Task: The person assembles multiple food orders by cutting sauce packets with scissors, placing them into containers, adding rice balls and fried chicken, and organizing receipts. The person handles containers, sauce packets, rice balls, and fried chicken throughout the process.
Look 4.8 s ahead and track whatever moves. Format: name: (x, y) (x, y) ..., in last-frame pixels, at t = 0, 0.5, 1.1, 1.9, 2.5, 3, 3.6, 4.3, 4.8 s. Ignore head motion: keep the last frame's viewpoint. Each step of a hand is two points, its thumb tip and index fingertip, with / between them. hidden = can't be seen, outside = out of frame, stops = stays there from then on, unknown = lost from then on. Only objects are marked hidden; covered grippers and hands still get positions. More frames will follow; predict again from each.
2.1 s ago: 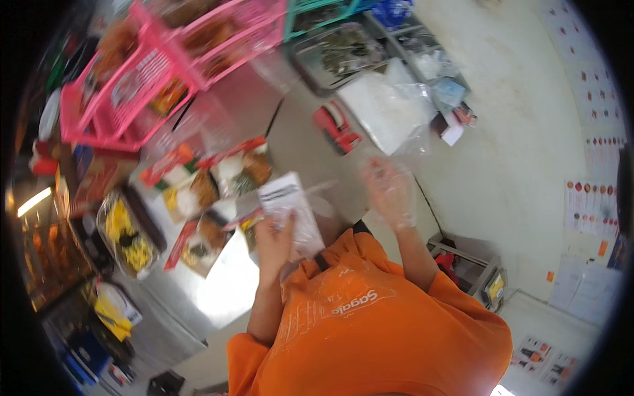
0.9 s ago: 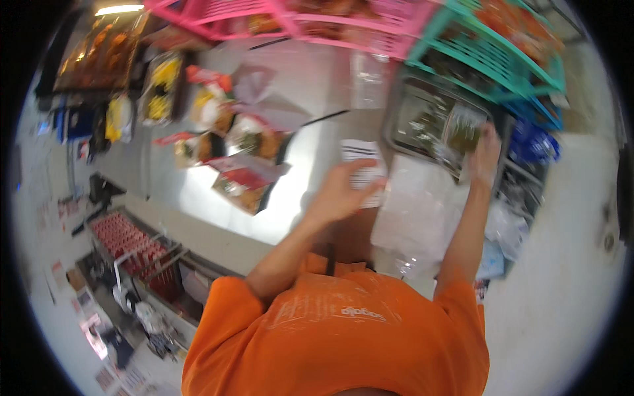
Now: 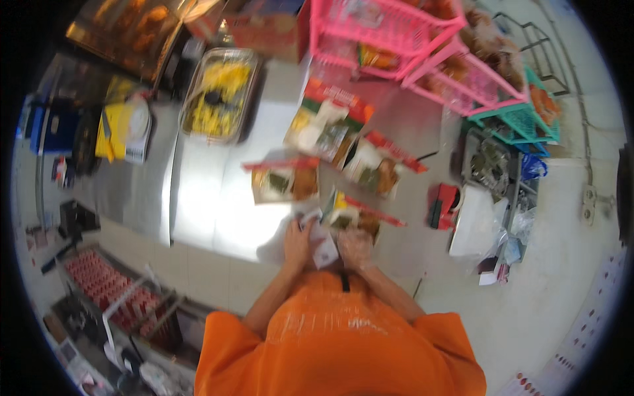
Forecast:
white receipt with QR code: (320, 240) (352, 238) (355, 231) stops
strip of orange sauce packets: hidden hidden hidden (460, 75) (446, 242) (428, 244) (424, 247) (408, 255) (406, 256)
left hand: (322, 239)/(316, 217) (319, 238)/(318, 227) (352, 191)/(353, 180) (467, 94)/(468, 18) (433, 234)/(433, 246) (401, 269)/(404, 250) (397, 267)/(392, 266) (380, 280)/(377, 274) (380, 284)/(377, 280)
right hand: (343, 243)/(342, 237) (330, 197)/(339, 195) (482, 138)/(486, 129) (499, 83)/(498, 62) (479, 208)/(475, 210) (492, 174)/(497, 174) (515, 206)/(515, 202) (393, 303)/(389, 298) (390, 297)/(388, 292)

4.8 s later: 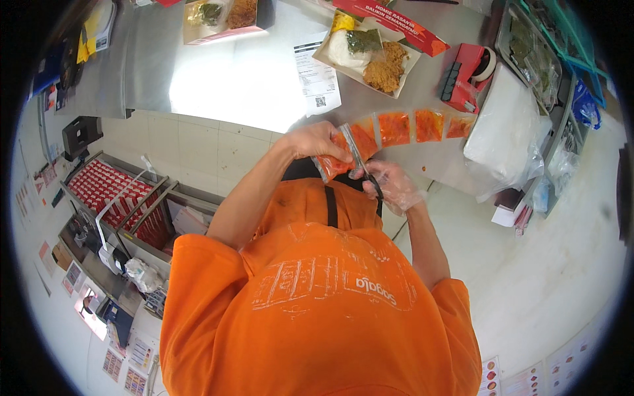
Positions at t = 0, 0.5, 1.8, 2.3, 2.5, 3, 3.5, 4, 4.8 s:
strip of orange sauce packets: (394, 129) (407, 125) (405, 123) (390, 117) (399, 116) (399, 116) (399, 116) (397, 116) (376, 121)
orange sauce packet: hidden (322, 171) (372, 44) stops
orange sauce packet: hidden hidden hidden hidden (344, 142) (275, 72) (225, 10) stops
black-handled scissors: (364, 168) (363, 152) (378, 160) (374, 151) (370, 146) (388, 143) (385, 179) (378, 154) (374, 147)
left hand: (349, 162)/(348, 158) (336, 171)/(332, 166) (357, 130)/(357, 125) (355, 128)/(355, 127) (358, 131)/(357, 131) (277, 63)/(284, 70) (373, 130)/(376, 84) (364, 124)/(362, 90) (357, 137)/(363, 112)
right hand: (361, 187)/(361, 179) (357, 166)/(358, 162) (377, 167)/(370, 170) (371, 160)/(367, 163) (369, 152)/(365, 154) (380, 156)/(377, 156) (375, 192)/(374, 190) (372, 169)/(373, 169) (370, 158)/(367, 163)

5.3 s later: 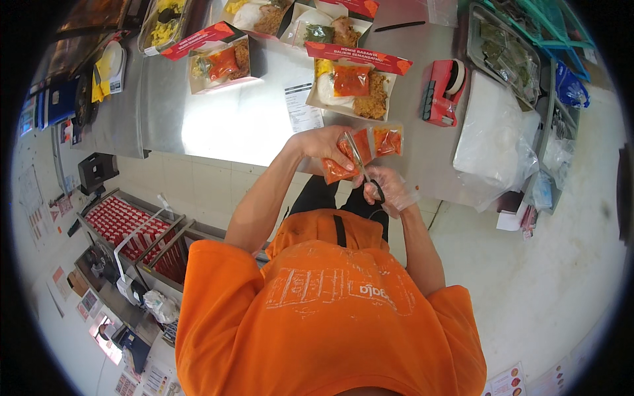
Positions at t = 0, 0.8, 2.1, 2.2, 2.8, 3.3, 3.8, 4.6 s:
strip of orange sauce packets: (365, 145) (364, 152) (374, 149) (374, 149) (359, 169) (364, 169) (394, 204) hidden
orange sauce packet: hidden (290, 85) (317, 24) stops
black-handled scissors: (365, 173) (402, 168) (369, 181) (369, 181) (386, 202) (382, 211) (395, 221) (413, 189)
left hand: (351, 171)/(359, 141) (296, 75)/(291, 67) (359, 161)/(367, 133) (358, 159)/(366, 132) (368, 155)/(376, 147) (365, 166)/(388, 146) (379, 208)/(409, 176) (276, 45)/(270, 25)
right hand: (360, 186)/(359, 186) (400, 181)/(394, 181) (362, 189)/(361, 192) (363, 190)/(362, 193) (391, 219)/(371, 212) (371, 238)/(372, 227) (390, 245)/(378, 214) (405, 185)/(415, 179)

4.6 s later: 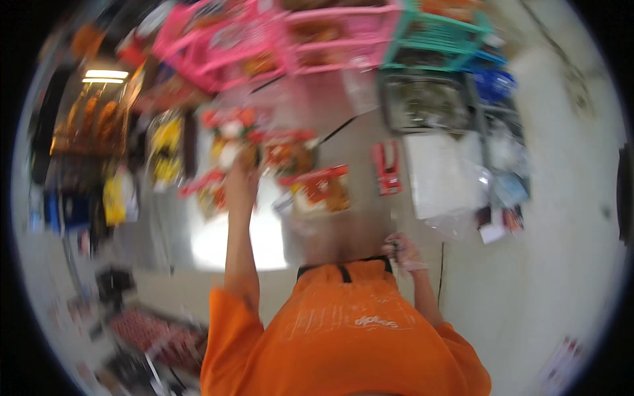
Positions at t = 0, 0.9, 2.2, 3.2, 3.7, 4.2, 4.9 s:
black-handled scissors: (393, 248) hidden (398, 217) hidden hidden hidden hidden
left hand: (254, 178)/(245, 164) (441, 136)/(434, 117) (229, 296)/(228, 290) (193, 294)/(193, 291) (127, 253)/(129, 254) (106, 247)/(109, 251) (82, 243)/(82, 245)
right hand: (384, 248)/(392, 240) (445, 116)/(435, 118) (381, 234)/(403, 210) (414, 137)/(426, 132) (122, 243)/(122, 239) (37, 179)/(33, 173) (35, 192)/(31, 189)

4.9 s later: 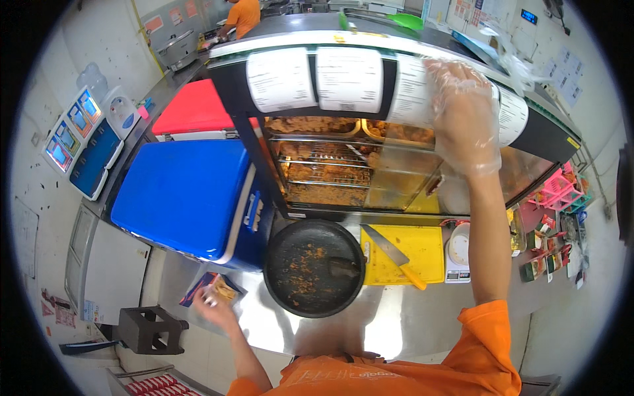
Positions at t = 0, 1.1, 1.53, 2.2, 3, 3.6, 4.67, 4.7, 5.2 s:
purple-lidded meal box with rice and chicken: (214, 292) (356, 326) (418, 313) (426, 310) (425, 311) (411, 306) (215, 295) (214, 293) (225, 301)
left hand: (213, 291)/(206, 293) (333, 333)/(331, 320) (397, 319)/(391, 303) (364, 200)/(361, 195) (399, 69)/(424, 55) (377, 269)/(395, 257) (199, 308)/(190, 302) (201, 309)/(194, 303) (394, 193)/(404, 174)
right hand: (446, 98)/(435, 67) (370, 326)/(376, 321) (413, 321)/(425, 312) (409, 314)/(420, 304) (415, 318)/(424, 312) (420, 319)/(425, 312) (323, 337)/(325, 333) (335, 333)/(336, 329) (524, 133)/(532, 128)

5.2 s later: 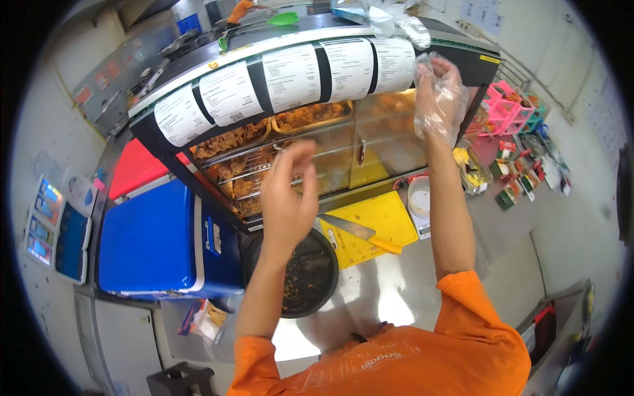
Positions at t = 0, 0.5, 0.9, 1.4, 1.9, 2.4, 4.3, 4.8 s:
long white order receipt: (394, 64) (394, 67) (400, 65) (399, 71) (397, 127) (394, 114) (147, 264) hidden
blue cooler lid: (147, 241) (147, 241) (147, 241) (147, 241) (147, 241) (147, 241) (168, 252) hidden
left hand: (307, 171)/(308, 151) (336, 107)/(320, 72) (325, 107)/(325, 73) (318, 62)/(330, 42) (400, 159)/(367, 97) (339, 208)/(317, 147) (191, 291)/(164, 260) unknown
right hand: (418, 71)/(428, 63) (410, 54)/(398, 41) (432, 47)/(428, 37) (405, 76)/(400, 76) (410, 129)/(401, 123) (412, 78)/(422, 68) (340, 201)/(332, 193) (196, 251)/(197, 242)

